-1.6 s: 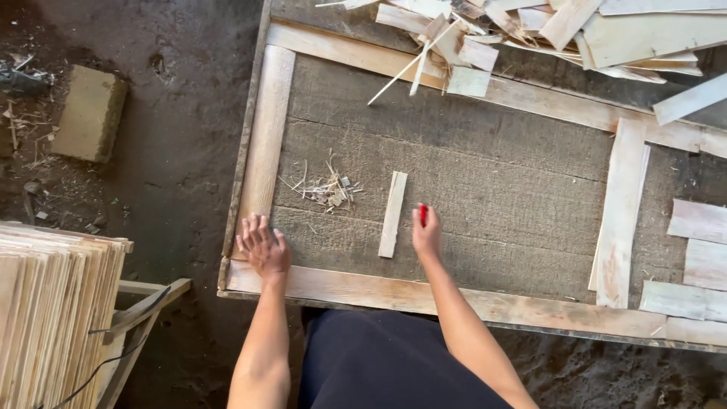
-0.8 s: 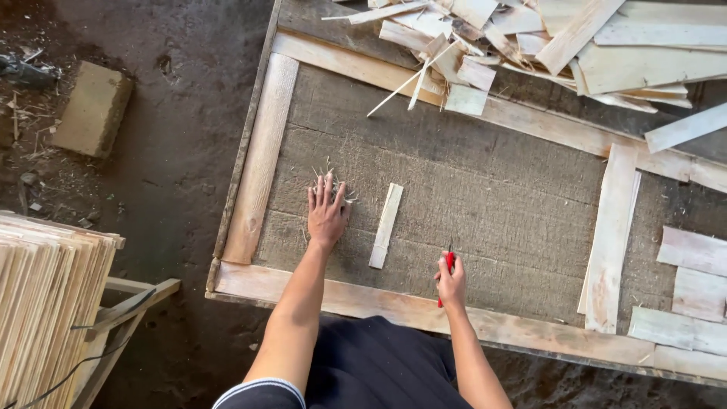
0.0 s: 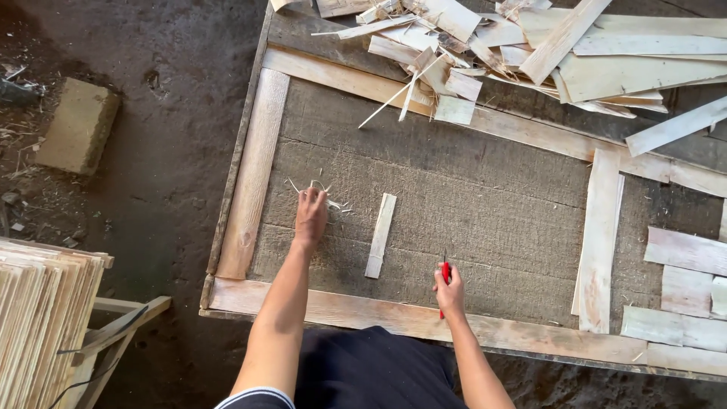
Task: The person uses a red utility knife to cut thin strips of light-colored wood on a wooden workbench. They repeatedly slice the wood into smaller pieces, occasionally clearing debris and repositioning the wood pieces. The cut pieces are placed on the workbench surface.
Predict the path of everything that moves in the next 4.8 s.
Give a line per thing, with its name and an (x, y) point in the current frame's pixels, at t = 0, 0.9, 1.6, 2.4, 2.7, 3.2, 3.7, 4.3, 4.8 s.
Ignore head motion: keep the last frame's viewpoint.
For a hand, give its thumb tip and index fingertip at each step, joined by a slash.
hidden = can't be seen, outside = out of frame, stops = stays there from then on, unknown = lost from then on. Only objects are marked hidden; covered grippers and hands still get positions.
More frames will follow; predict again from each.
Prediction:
red utility knife: (445, 277) (437, 271) (427, 272) (436, 283) (437, 300) (471, 343) outside outside (615, 346)
short narrow wood strip: (381, 235) (381, 235) (381, 235) (381, 235) (381, 235) (382, 234) (386, 264) (513, 297) (560, 279)
left hand: (322, 201)/(325, 199) (364, 57)/(357, 35) (333, 225)/(334, 208) (387, 135)/(383, 130) (378, 244)/(358, 220) (376, 246)/(356, 226) (376, 279)/(368, 267) (494, 307)/(489, 305) (546, 288)/(537, 288)
right hand: (437, 269)/(438, 264) (430, 263)/(429, 258) (416, 267)/(417, 261) (428, 278)/(431, 271) (434, 301)/(440, 292) (468, 345)/(464, 338) outside/(532, 401) outside (614, 340)/(603, 343)

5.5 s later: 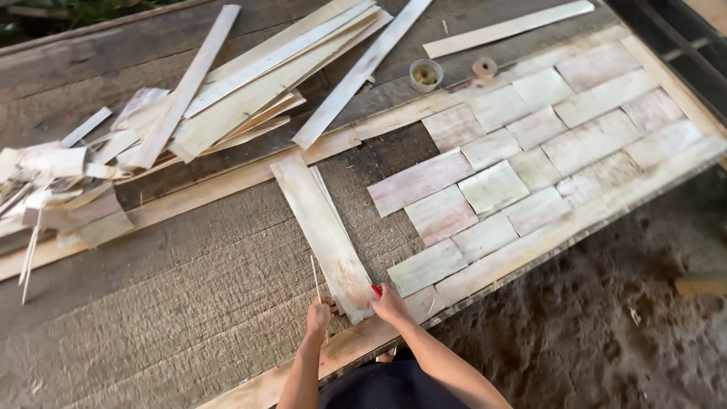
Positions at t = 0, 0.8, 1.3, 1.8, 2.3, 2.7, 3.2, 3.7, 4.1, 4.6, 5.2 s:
red utility knife: (377, 291) (380, 284) (367, 285) (330, 301) (238, 297) (220, 287) (218, 289) (246, 314) (286, 313) (303, 256) (300, 243)
short narrow wood strip: (318, 291) (288, 302) (209, 326) (192, 358) (197, 363) (197, 363) (197, 363) (197, 363) (182, 332) (217, 302) (215, 306)
long wide veneer slat with brown stain: (324, 239) (308, 247) (258, 261) (227, 283) (220, 292) (220, 292) (220, 292) (220, 292) (220, 292) (220, 292) (227, 289)
left hand: (323, 307)/(332, 300) (292, 317)/(293, 311) (202, 349)/(203, 330) (183, 371)/(193, 351) (193, 380)/(201, 341) (196, 377)/(201, 341) (198, 377)/(203, 341) (198, 376)/(201, 341) (209, 322)/(203, 322) (228, 302)/(228, 301) (223, 310)/(220, 311)
right hand: (371, 303)/(377, 290) (366, 289)/(369, 289) (354, 289)/(355, 288) (315, 307)/(320, 296) (237, 307)/(248, 302) (225, 303)/(233, 295) (223, 303)/(231, 296) (254, 335)/(260, 316) (280, 326)/(293, 329) (292, 264)/(296, 264) (286, 248)/(294, 252)

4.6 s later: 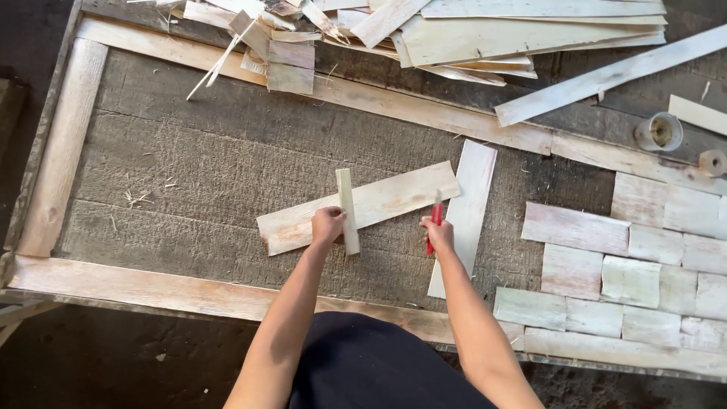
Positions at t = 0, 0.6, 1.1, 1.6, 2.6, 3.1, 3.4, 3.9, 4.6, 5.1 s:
red utility knife: (435, 219) (442, 207) (437, 224) (435, 224) (435, 225) (436, 225) (436, 225) (435, 225) (374, 210) (361, 208)
left hand: (350, 215)/(348, 213) (344, 220)/(340, 218) (345, 231)/(340, 207) stops
right hand: (421, 219)/(422, 220) (427, 203)/(429, 210) (422, 221)/(422, 227) (422, 222)/(422, 228) (422, 222)/(424, 227) (421, 222)/(424, 226) (422, 222)/(424, 226) (422, 221)/(424, 226) (368, 227)/(374, 226) (355, 226)/(362, 223)

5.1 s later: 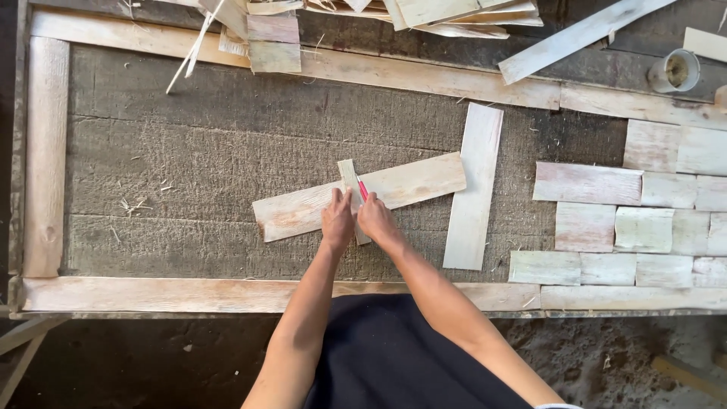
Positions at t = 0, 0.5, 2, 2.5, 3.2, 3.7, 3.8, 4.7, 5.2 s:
red utility knife: (363, 191) (361, 193) (366, 193) (360, 191) (372, 234) (368, 212) (367, 211) (423, 230) (399, 276)
short narrow wood strip: (353, 201) (351, 201) (350, 201) (350, 200) (351, 199) (351, 201) (351, 201) (356, 143) (356, 143)
long wide veneer slat with brown stain: (360, 197) (360, 197) (360, 197) (360, 197) (360, 197) (360, 197) (360, 197) (369, 203) (379, 222)
left hand: (355, 218)/(351, 193) (355, 217)/(351, 190) (354, 215)/(349, 189) (354, 215)/(349, 191) (357, 214)/(350, 187) (345, 216)/(332, 183) (346, 225)/(329, 185) (344, 250)/(333, 194) (373, 254)/(366, 196)
right hand: (359, 210)/(367, 207) (358, 210)/(364, 206) (366, 217)/(368, 203) (359, 214)/(360, 203) (371, 260)/(374, 248) (346, 237)/(372, 223) (348, 238)/(370, 225) (410, 212)/(407, 227) (404, 206)/(399, 234)

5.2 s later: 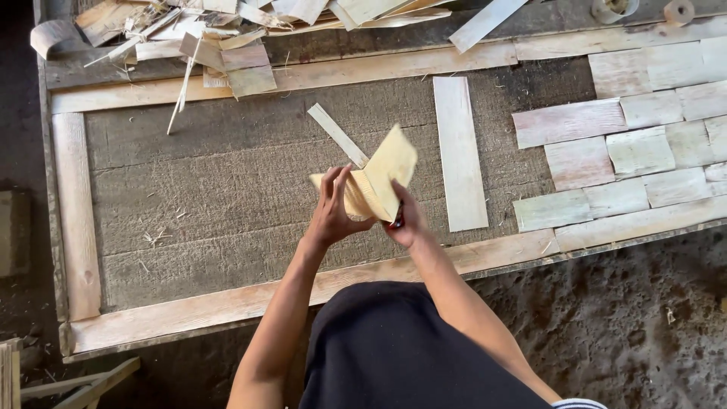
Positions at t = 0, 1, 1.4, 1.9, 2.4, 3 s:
red utility knife: (395, 222) (414, 206) (392, 206) (421, 199) (434, 194) (413, 202)
left hand: (373, 221)/(351, 164) (360, 229)/(358, 180) (359, 229)/(355, 182) (353, 221)/(337, 172) (356, 228)/(345, 176) (355, 228)/(349, 178)
right hand: (382, 156)/(385, 184) (390, 196)/(400, 196) (373, 204)/(378, 199) (402, 186)/(410, 197) (414, 181)/(422, 189) (395, 193)/(401, 205)

